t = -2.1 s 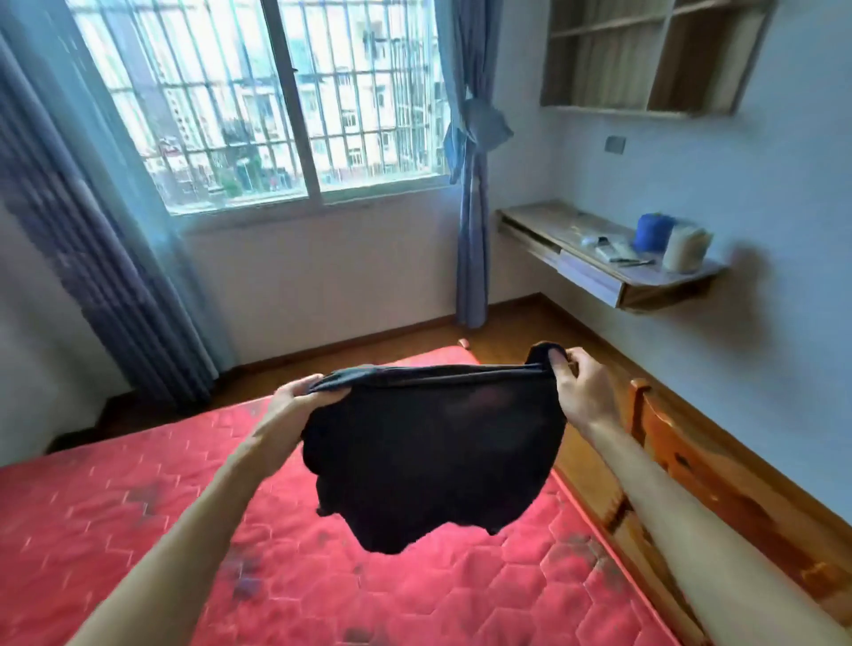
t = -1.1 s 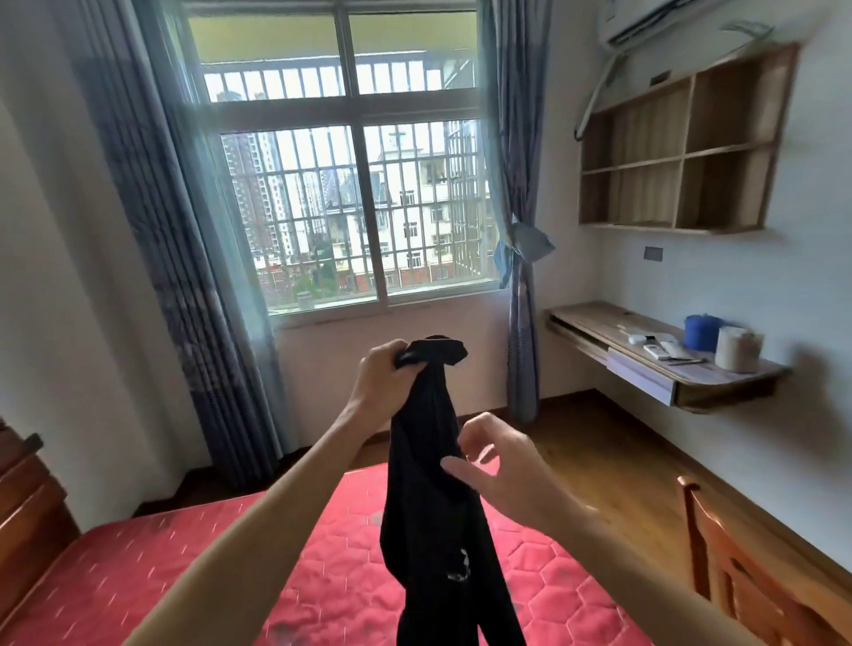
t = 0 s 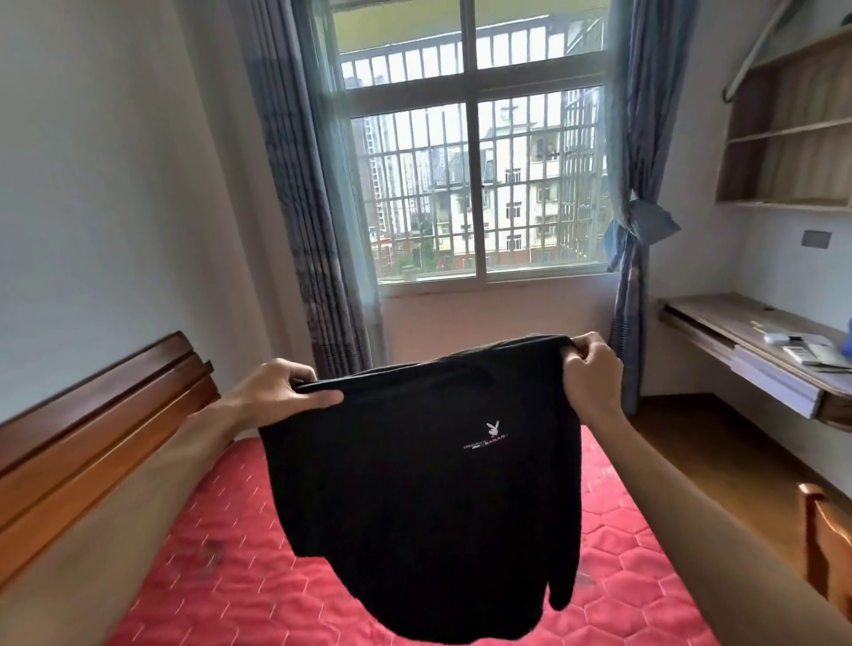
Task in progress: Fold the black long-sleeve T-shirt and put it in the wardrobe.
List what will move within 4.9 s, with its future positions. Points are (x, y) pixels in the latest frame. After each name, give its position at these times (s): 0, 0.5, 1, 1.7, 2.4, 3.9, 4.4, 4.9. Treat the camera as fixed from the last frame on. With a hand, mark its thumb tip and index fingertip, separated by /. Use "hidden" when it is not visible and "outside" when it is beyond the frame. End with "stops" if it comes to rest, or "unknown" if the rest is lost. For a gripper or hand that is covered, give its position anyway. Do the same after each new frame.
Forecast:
black long-sleeve T-shirt: (433, 486) (332, 633) outside outside outside outside outside outside
left hand: (341, 401)/(317, 407) (179, 467)/(181, 462) (68, 508)/(27, 512) outside (320, 577)/(308, 583) outside outside outside
right hand: (572, 347)/(567, 351) (490, 497)/(466, 465) (501, 509)/(510, 501) outside (456, 566)/(458, 568) outside outside outside

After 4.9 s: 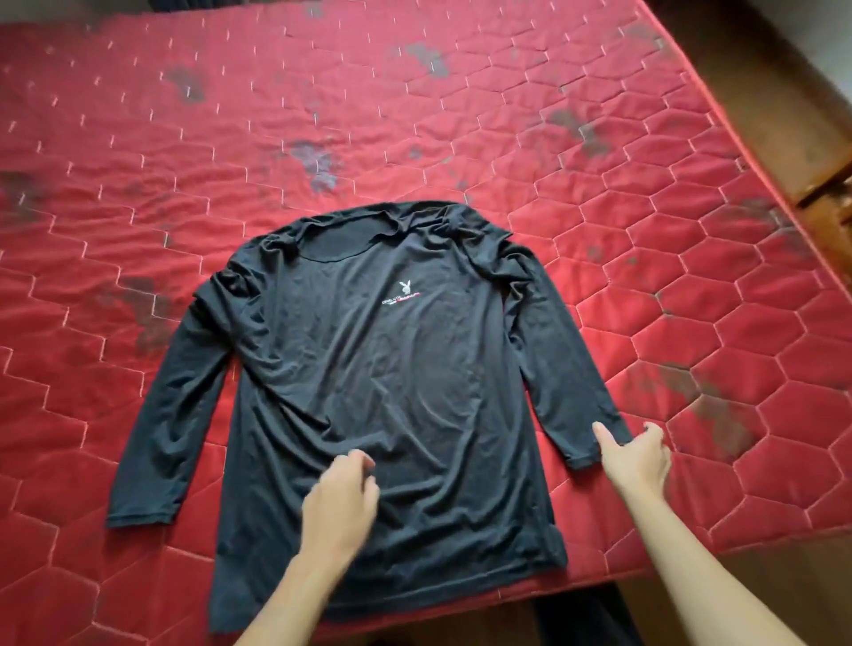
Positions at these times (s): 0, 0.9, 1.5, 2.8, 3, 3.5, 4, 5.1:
black long-sleeve T-shirt: (386, 406) (534, 248) (439, 276) (336, 339) (299, 342) (183, 321) (247, 297) (390, 395)
left hand: (370, 477)/(371, 466) (812, 284)/(787, 259) (634, 237)/(633, 221) (151, 469)/(113, 488) (40, 510)/(13, 522) outside (121, 310)/(137, 317) (298, 528)/(283, 539)
right hand: (598, 431)/(641, 435) (833, 226)/(831, 228) (645, 190)/(626, 200) (216, 388)/(204, 386) (142, 431)/(130, 433) outside (196, 213)/(175, 194) (489, 464)/(499, 464)

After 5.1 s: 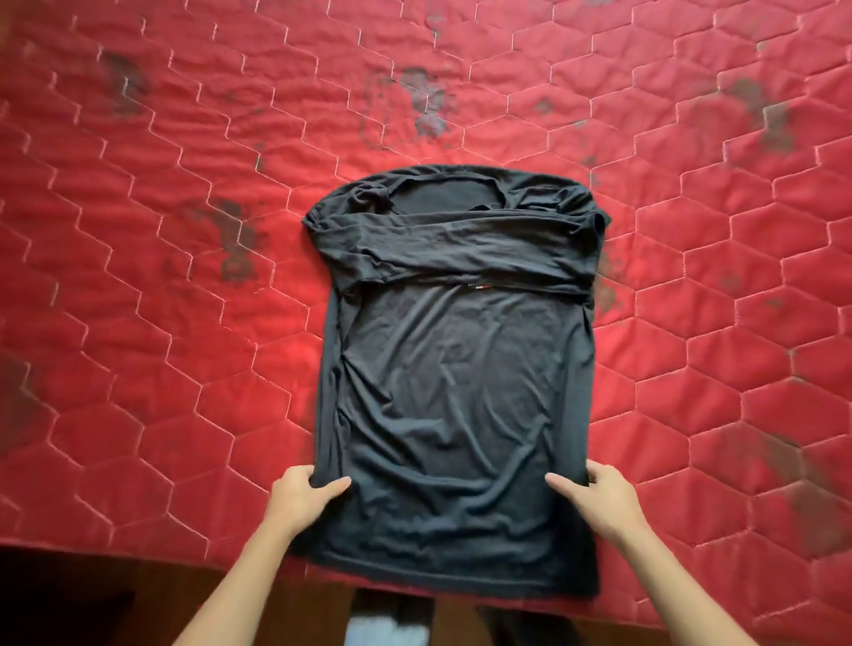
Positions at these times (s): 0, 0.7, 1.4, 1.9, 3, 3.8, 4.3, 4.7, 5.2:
black long-sleeve T-shirt: (459, 380) (438, 449) (457, 287) (448, 295) (340, 283) (359, 305) (339, 311) (343, 280) (351, 289)
left hand: (350, 483)/(333, 485) (285, 611)/(282, 598) (290, 201)/(322, 208) (341, 299)/(310, 313) (263, 314)/(269, 316) (305, 372)/(284, 381) (266, 350)/(282, 351) (260, 246)/(245, 245) (314, 312)/(303, 325)
right hand: (546, 480)/(555, 481) (582, 637)/(576, 641) (619, 231)/(606, 235) (558, 317)/(588, 326) (293, 319)/(308, 307) (400, 361)/(410, 384) (399, 339)/(392, 342) (423, 257)/(421, 249) (413, 290)/(420, 304)

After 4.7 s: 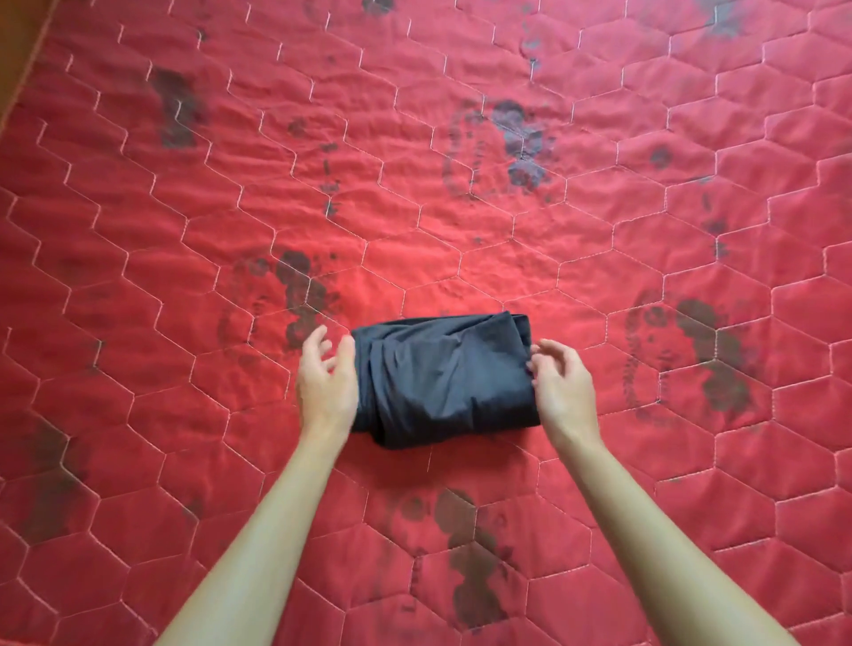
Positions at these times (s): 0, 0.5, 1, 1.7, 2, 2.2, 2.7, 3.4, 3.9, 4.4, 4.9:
black long-sleeve T-shirt: (443, 378) (443, 379) (451, 375) (563, 246) hidden hidden hidden hidden hidden hidden hidden
left hand: (348, 336)/(325, 327) (403, 408)/(388, 423) (409, 349)/(361, 348) (437, 237)/(555, 360) unknown
right hand: (541, 356)/(535, 343) (517, 385)/(522, 398) (507, 376)/(535, 379) (606, 190)/(602, 212) unknown

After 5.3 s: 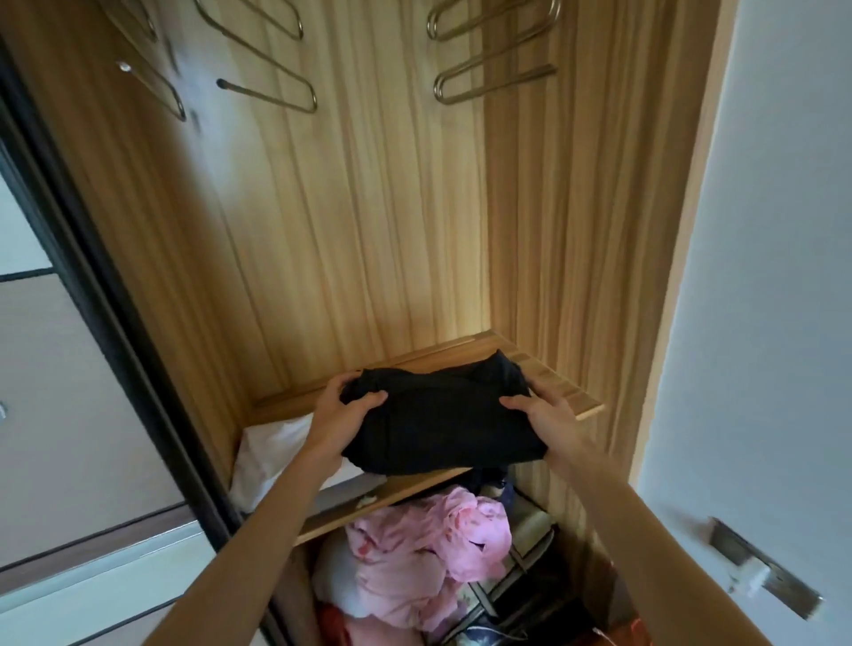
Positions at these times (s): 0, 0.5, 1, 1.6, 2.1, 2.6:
black long-sleeve T-shirt: (443, 420) (319, 411) (308, 442) (339, 426) (367, 394) (363, 372)
folded white garment: (280, 459) (280, 459) (322, 482) (356, 458) (377, 421) (374, 394)
folded gray garment: (339, 494) (339, 494) (327, 496) (359, 473) (380, 436) (376, 407)
left hand: (387, 392)/(368, 377) (259, 400)/(249, 381) (308, 451)/(290, 445) (342, 432)/(315, 427) (370, 401)/(347, 395) (365, 375)/(346, 371)
right hand: (501, 404)/(503, 377) (358, 399)/(365, 388) (326, 444)/(329, 438) (362, 424)/(363, 413) (387, 390)/(387, 382) (381, 368)/(382, 363)

